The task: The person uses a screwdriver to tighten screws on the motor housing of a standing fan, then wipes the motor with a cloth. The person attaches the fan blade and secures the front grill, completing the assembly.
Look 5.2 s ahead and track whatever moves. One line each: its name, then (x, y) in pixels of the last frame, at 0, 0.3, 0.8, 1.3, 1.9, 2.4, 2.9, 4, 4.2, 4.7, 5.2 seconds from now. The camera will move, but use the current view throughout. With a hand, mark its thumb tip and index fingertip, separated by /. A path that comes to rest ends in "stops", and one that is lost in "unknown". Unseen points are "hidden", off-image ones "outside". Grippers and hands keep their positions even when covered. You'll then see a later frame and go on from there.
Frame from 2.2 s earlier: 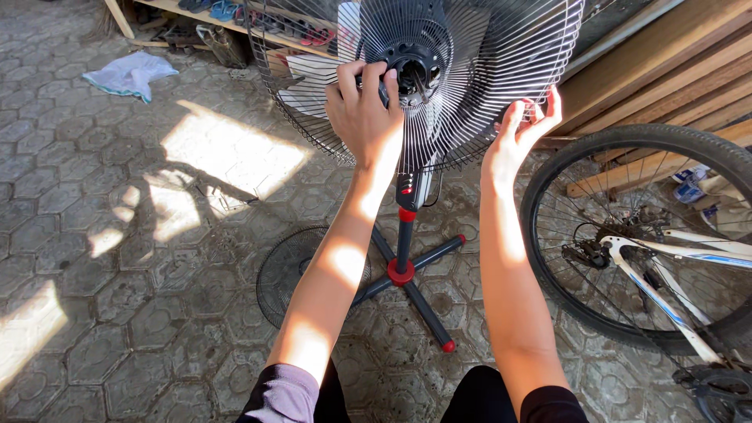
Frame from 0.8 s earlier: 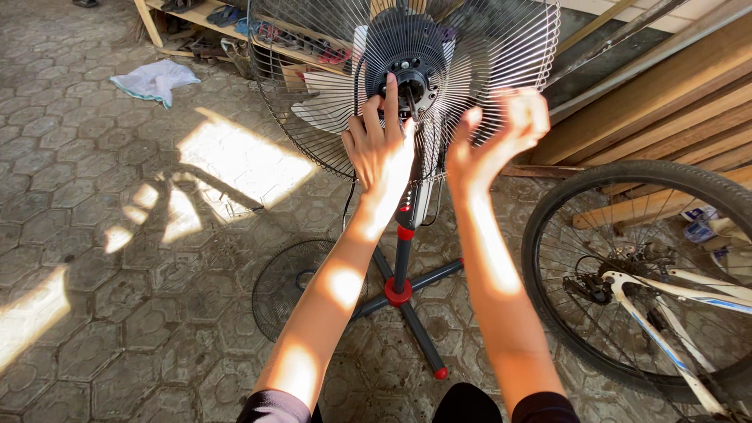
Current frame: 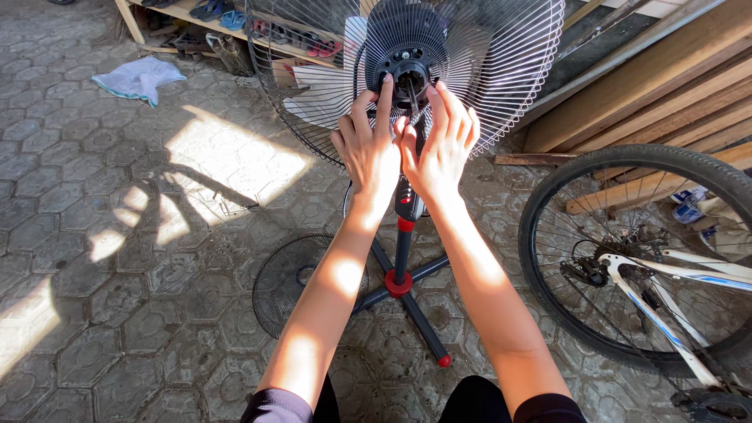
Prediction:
rear wire fan grill: (407, 71) (410, 73) (409, 74) (408, 78) (414, 74) (412, 72) (411, 71) (407, 76) (406, 72) (420, 80) (418, 73)
black plastic locking ring: hidden hidden hidden hidden (404, 139) (446, 120) (445, 114) (419, 117) (418, 120) (429, 127) (471, 153)
left hand: (402, 118)/(387, 80) (399, 126)/(387, 82) (394, 133)/(379, 91) (395, 130)/(388, 85) (401, 134)/(385, 95) (414, 125)/(386, 72) (421, 122)/(393, 73) (421, 111)/(395, 66) (414, 111)/(391, 67) (424, 118)/(394, 67) (433, 123)/(403, 66)
right hand: (410, 126)/(435, 89) (415, 137)/(427, 102) (417, 148)/(424, 118) (410, 139)/(430, 108) (408, 133)/(414, 130) (442, 129)/(462, 99) (455, 123)/(457, 113) (408, 106)/(415, 106) (404, 108)/(410, 108) (412, 113)/(422, 112) (486, 147)/(489, 131)

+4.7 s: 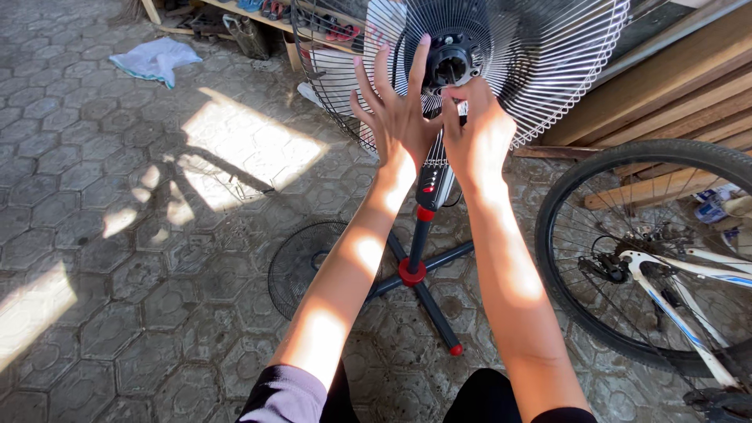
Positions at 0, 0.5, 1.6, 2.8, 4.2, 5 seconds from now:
black plastic locking ring: (461, 108) (498, 136) (458, 100) (518, 117) (512, 135) (534, 136)
left hand: (452, 100)/(428, 44) (460, 104)/(437, 43) (435, 101)/(424, 42) (440, 113)/(414, 50) (435, 115)/(414, 63) (446, 118)/(411, 81)
right hand: (443, 93)/(455, 92) (515, 129)/(518, 114) (432, 116)/(479, 73) (481, 124)/(517, 112) (458, 126)/(508, 141) (466, 123)/(544, 136)

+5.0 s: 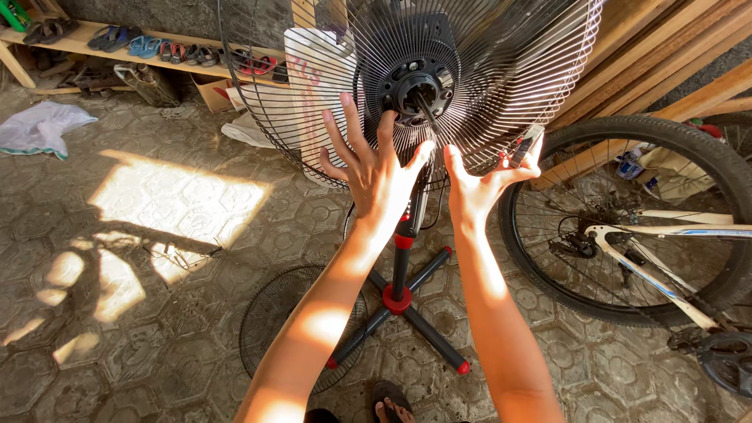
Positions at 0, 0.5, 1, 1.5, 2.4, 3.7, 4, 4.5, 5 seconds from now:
black plastic locking ring: (525, 147) (516, 161) (518, 147) (506, 152) (481, 131) (417, 101) (421, 98) stops
left hand: (432, 145)/(390, 114) (434, 146)/(403, 110) (431, 115)/(410, 49) (430, 112)/(412, 47) (430, 110)/(407, 47) (401, 120)/(395, 59) (399, 119)/(394, 58) (399, 117)/(393, 57) (390, 117)/(397, 58)
right hand: (451, 145)/(533, 145) (449, 152)/(509, 163) (450, 139)/(508, 151) (474, 150)/(499, 161) (464, 161)/(478, 142) (404, 125)/(441, 84) (401, 120)/(443, 79) stops

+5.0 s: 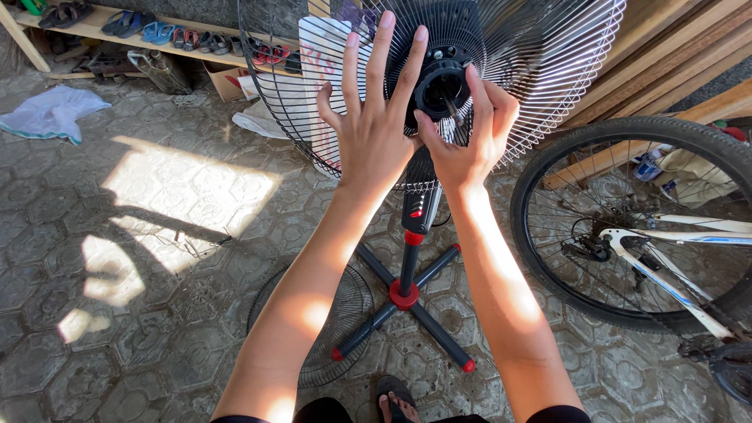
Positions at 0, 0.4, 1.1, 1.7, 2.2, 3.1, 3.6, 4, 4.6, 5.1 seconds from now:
rear wire fan grill: (435, 73) (438, 75) (433, 75) (432, 75) (428, 76) (430, 74) (430, 74) (426, 75) (432, 74) (423, 62)
left hand: (407, 111)/(419, 49) (415, 111)/(419, 49) (426, 120)/(419, 47) (428, 127)/(418, 42) (437, 128)/(416, 43) (435, 129)/(416, 42) (427, 119)/(427, 57) (422, 124)/(435, 65) (427, 126)/(428, 66) (423, 110)/(438, 65)
right hand: (419, 115)/(473, 72) (414, 113)/(475, 72) (430, 121)/(478, 84) (433, 131)/(474, 98) (437, 126)/(470, 93) (444, 129)/(473, 73) (415, 124)/(469, 110) (414, 119)/(461, 70) (404, 110)/(465, 81) (435, 127)/(453, 58)

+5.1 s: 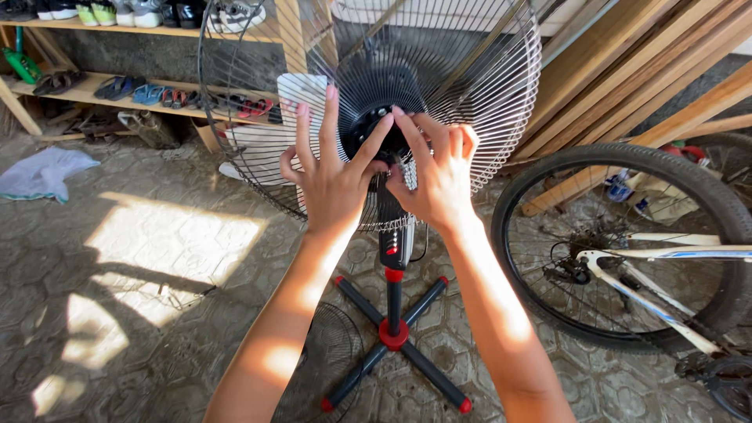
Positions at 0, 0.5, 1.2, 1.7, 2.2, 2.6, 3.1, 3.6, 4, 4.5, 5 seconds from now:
left hand: (383, 155)/(390, 118) (382, 150)/(381, 118) (372, 153)/(383, 119) (380, 155)/(382, 123) (370, 157)/(374, 123) (376, 153)/(376, 121) (372, 158)/(375, 123) (381, 153)/(378, 123) (377, 154)/(375, 129) stops
right hand: (396, 170)/(402, 111) (392, 167)/(402, 111) (384, 170)/(414, 115) (392, 170)/(412, 116) (382, 162)/(422, 119) (383, 160)/(419, 126) (380, 158)/(418, 118) (384, 164)/(419, 120) (386, 166)/(408, 119) (402, 172)/(411, 118) (395, 175)/(408, 117)

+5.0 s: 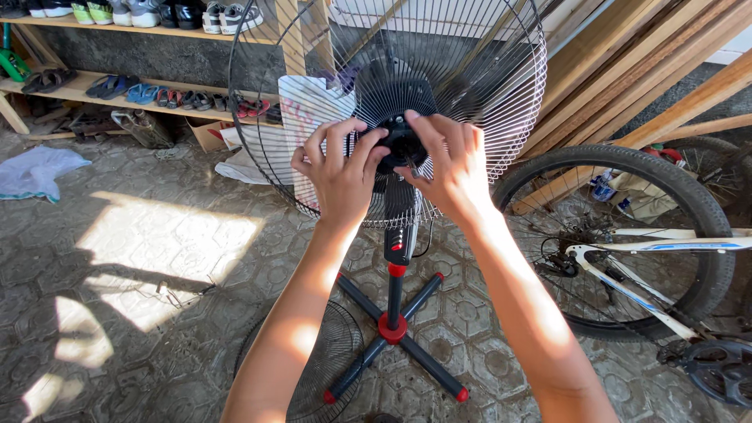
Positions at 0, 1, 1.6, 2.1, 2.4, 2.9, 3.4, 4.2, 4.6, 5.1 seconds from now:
left hand: (389, 149)/(383, 132) (383, 145)/(389, 122) (401, 181)/(371, 128) (401, 184)/(371, 126) (401, 179)/(370, 126) (405, 181)/(372, 129) (405, 180)/(372, 134) stops
right hand: (400, 172)/(415, 118) (391, 167)/(423, 122) (377, 168)/(411, 121) (380, 165)/(408, 120) (388, 169)/(400, 121) (397, 173)/(395, 122) (390, 171)/(415, 121) (393, 168)/(376, 134) (376, 160)/(401, 114) (390, 169)/(389, 120)

